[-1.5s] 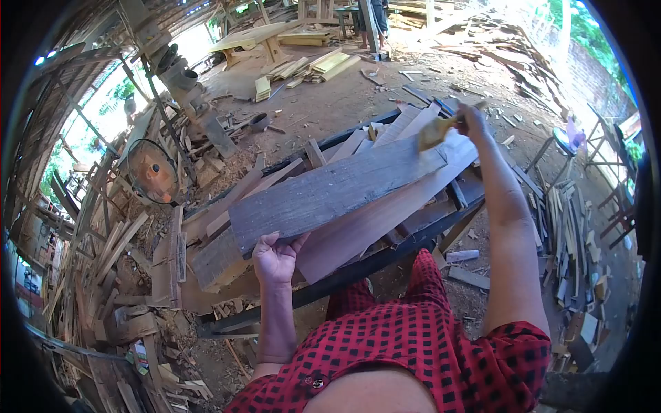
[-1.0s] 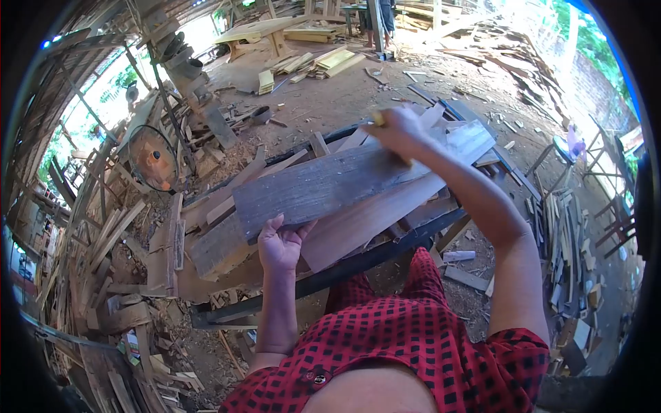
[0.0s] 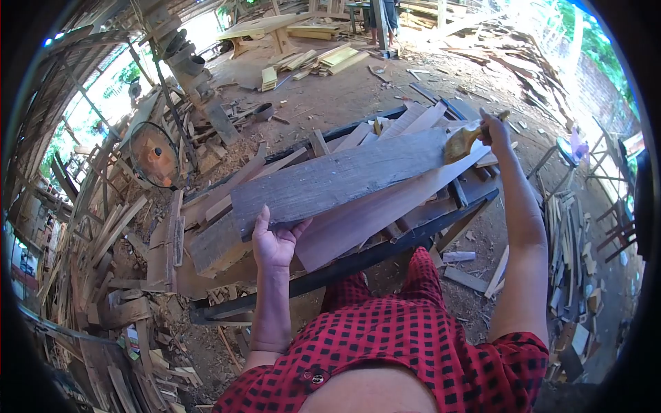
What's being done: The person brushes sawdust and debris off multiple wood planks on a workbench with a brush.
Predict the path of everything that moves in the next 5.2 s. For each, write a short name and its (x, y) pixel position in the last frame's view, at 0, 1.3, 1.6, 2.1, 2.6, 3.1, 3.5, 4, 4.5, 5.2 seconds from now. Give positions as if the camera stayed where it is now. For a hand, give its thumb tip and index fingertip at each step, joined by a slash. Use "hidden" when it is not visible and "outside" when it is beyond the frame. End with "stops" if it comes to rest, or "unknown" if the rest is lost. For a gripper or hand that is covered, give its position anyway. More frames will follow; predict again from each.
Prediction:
yellow-handled brush: (470, 137) (413, 134) (427, 134) (425, 173) (448, 152) (325, 170) (321, 172) (500, 162) (403, 169) (397, 179)
wide plank, grey on one side, pale with cross lines on the other: (346, 177) (331, 171) (330, 170) (337, 194) (331, 206) (355, 203) (368, 198) (370, 196) (366, 198) (365, 199)
left hand: (262, 206)/(277, 197) (258, 195)/(278, 175) (254, 201)/(270, 173) (232, 210)/(250, 201) (254, 214)/(265, 205) (260, 216)/(269, 204) (261, 223)/(268, 206) (257, 221)/(266, 207) (258, 220)/(267, 207) (256, 213)/(270, 203)
right hand: (481, 108)/(482, 122) (417, 148)/(405, 127) (422, 150)/(417, 138) (421, 184)/(424, 174) (439, 108)/(446, 115) (286, 160)/(315, 153) (325, 128)/(332, 136) (512, 135)/(514, 143) (369, 150)/(387, 147) (414, 137)/(417, 142)

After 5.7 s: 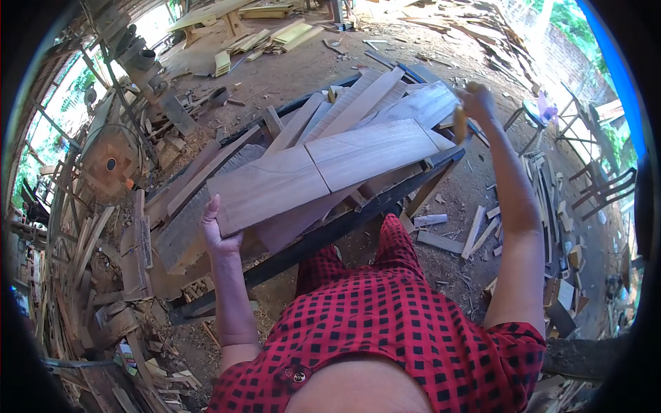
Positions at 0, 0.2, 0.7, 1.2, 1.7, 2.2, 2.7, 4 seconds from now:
yellow-handled brush: (461, 120) (396, 121) (360, 153) (420, 223) (408, 229) (379, 178) (400, 186) hidden
wide plank, grey on one side, pale with cross lines on the other: (325, 167) (321, 169) (268, 180) (210, 225) (181, 249) (121, 253) (115, 270) (246, 199)
left hand: (211, 198)/(223, 186) (211, 199)/(223, 187) (210, 195)/(223, 185) (212, 187)/(226, 180) (227, 213)/(236, 194) (136, 302)/(135, 282) (120, 326)/(118, 317) (340, 201)/(321, 138)
right hand: (457, 92)/(462, 96) (371, 97)/(382, 97) (388, 96)/(386, 108) (410, 170)/(403, 175) (413, 173)/(403, 172) (345, 125)/(341, 120) (368, 139)/(365, 139) (384, 246)/(389, 244)

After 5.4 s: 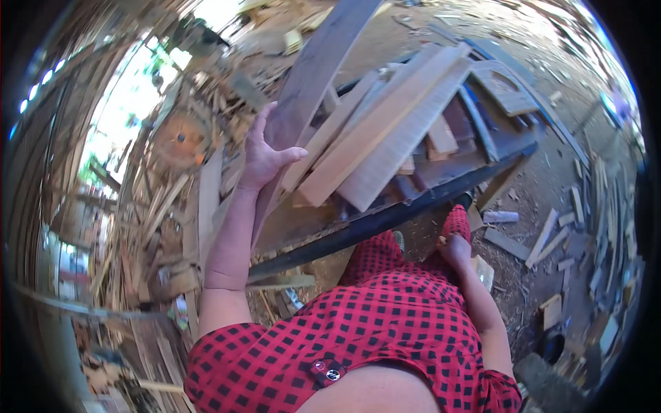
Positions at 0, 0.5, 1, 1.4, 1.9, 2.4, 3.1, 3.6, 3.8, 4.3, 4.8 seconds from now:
yellow-handled brush: hidden hidden hidden hidden hidden hidden (403, 91) (386, 101) (420, 69) (278, 169) (317, 156)
long smooth pinkish-brown plank: (302, 93) (200, 199) (208, 218) (210, 214) (218, 254) stops
narrow pale wooden slat: (382, 122) (382, 122) (382, 122) (382, 122) (382, 122) (380, 129) (377, 132) (376, 132) (382, 126) (376, 143) (375, 140)
left hand: (304, 153)/(277, 104) (209, 224)/(185, 211) (217, 245)/(197, 233) (211, 239)/(199, 230) (317, 199)/(294, 164) (321, 200)/(294, 183) (322, 206)/(299, 188) (325, 203)/(303, 186) (324, 204)/(301, 186) (322, 201)/(302, 187) (323, 197)/(304, 184)
right hand: (440, 242)/(447, 242) (435, 244)/(444, 241) (435, 248)/(444, 243) (435, 246)/(443, 241) (435, 248)/(444, 245) (428, 242)/(436, 237) (386, 42)/(393, 35) (374, 42)/(372, 48) (390, 22)/(387, 22) (242, 126)/(253, 133) (309, 117)/(311, 122)

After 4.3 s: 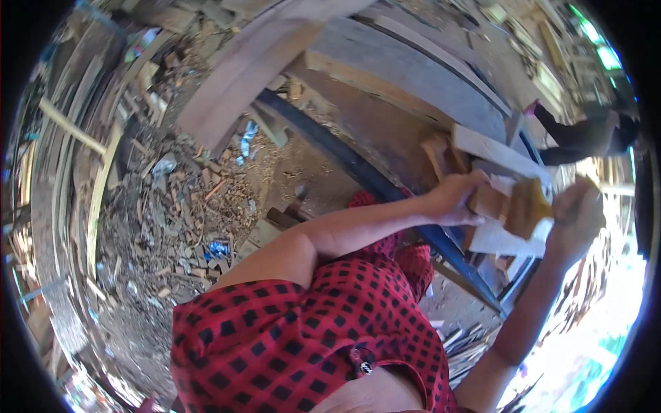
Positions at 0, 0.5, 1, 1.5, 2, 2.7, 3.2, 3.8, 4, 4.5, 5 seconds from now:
yellow-handled brush: (537, 209) (529, 217) (569, 259) (575, 242) (556, 229) (564, 281) (538, 259) (529, 249) (548, 241) (552, 271) (522, 274)
narrow pale wooden slat: (501, 204) (505, 203) (511, 219) (514, 219) (505, 218) (525, 219) (528, 207) (506, 220) (501, 214) (514, 216) (526, 160)
left hand: (479, 221)/(485, 187) (482, 218)/(486, 186) (480, 220)/(492, 190) (482, 218)/(493, 189) (474, 214)/(496, 186) (493, 220)/(516, 199) (511, 184)/(507, 192) (465, 184)/(465, 212) (463, 183)/(461, 210) (482, 240)/(511, 196) (473, 204)/(496, 148)
right hand: (591, 189)/(574, 178) (566, 217)/(559, 212) (588, 266)/(586, 266) (571, 232)/(569, 237) (565, 235)/(561, 228) (572, 278)/(572, 278) (532, 266)/(537, 266) (556, 261)/(549, 255) (571, 251)/(567, 249) (563, 302)/(557, 294) (528, 306)/(524, 294)

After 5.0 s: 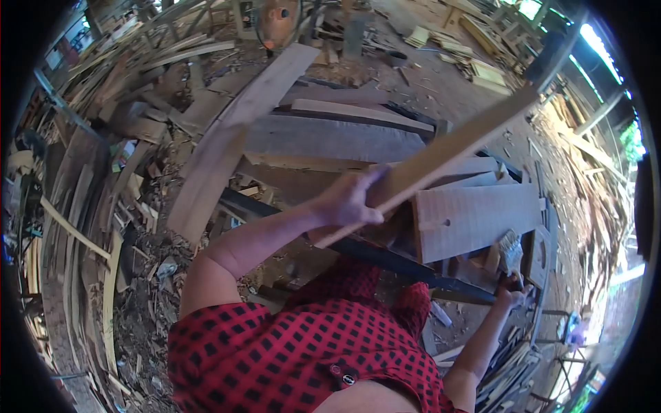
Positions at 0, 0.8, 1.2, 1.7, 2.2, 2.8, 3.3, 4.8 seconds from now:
yellow-handled brush: (511, 260) (511, 260) (510, 260) (509, 258) (540, 250) (425, 198) (513, 202) (505, 250)
narrow pale wooden slat: (434, 162) (248, 119) stops
wide saw-marked board with a knot hole: (477, 219) (477, 219) (477, 219) (491, 221) (492, 218) (499, 231) (490, 224) (483, 239)
left hand: (379, 222)/(388, 169) (227, 168)/(218, 141) (248, 148)/(238, 126) (431, 251)/(428, 255) (436, 232)/(435, 236) (393, 238)/(397, 242) (391, 240)/(393, 244) (392, 239)/(409, 208)
right hand: (532, 285)/(522, 276) (529, 284)/(518, 274) (529, 284)/(515, 275) (529, 284)/(515, 274) (565, 256)/(555, 255) (417, 195)/(436, 198) (540, 200)/(535, 204) (536, 242)/(533, 246)

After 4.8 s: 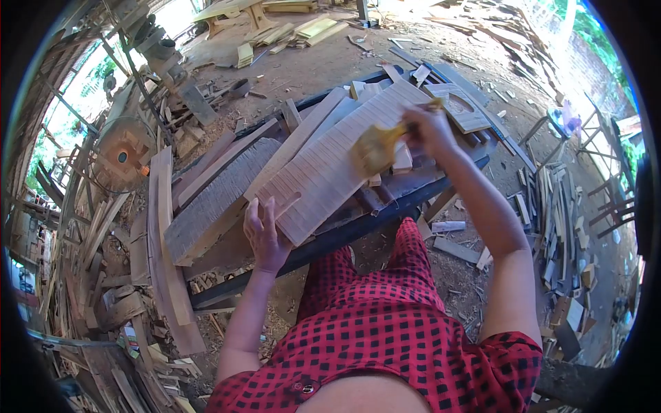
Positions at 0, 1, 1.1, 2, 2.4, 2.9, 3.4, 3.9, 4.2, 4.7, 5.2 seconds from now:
yellow-handled brush: (387, 141) (469, 168) (470, 169) (464, 125) (316, 143) (263, 165) (443, 100) (407, 108) (313, 187) (373, 169) (442, 161)
wide saw-marked board with a knot hole: (339, 160) (321, 98) (317, 98) (339, 154) (332, 162) (338, 161) (331, 160) (329, 161) (325, 164) (327, 161) (251, 150)
left hand: (294, 228)/(269, 200) (248, 113)/(244, 107) (227, 117)/(220, 108) (244, 184)/(254, 183) (235, 196)/(251, 190) (235, 198)/(252, 191) (249, 199)/(257, 194) (246, 200)/(258, 193) (244, 202)/(259, 194) (263, 209)/(274, 197) (195, 242)/(204, 222)
right hand: (403, 106)/(408, 111) (500, 156)/(492, 163) (499, 157)/(491, 164) (462, 108)/(465, 120) (308, 146)/(326, 138) (259, 126)/(269, 133) (465, 83)/(461, 89) (393, 109)/(404, 112) (307, 195)/(310, 185) (396, 141)/(396, 148) (469, 136)/(466, 145)

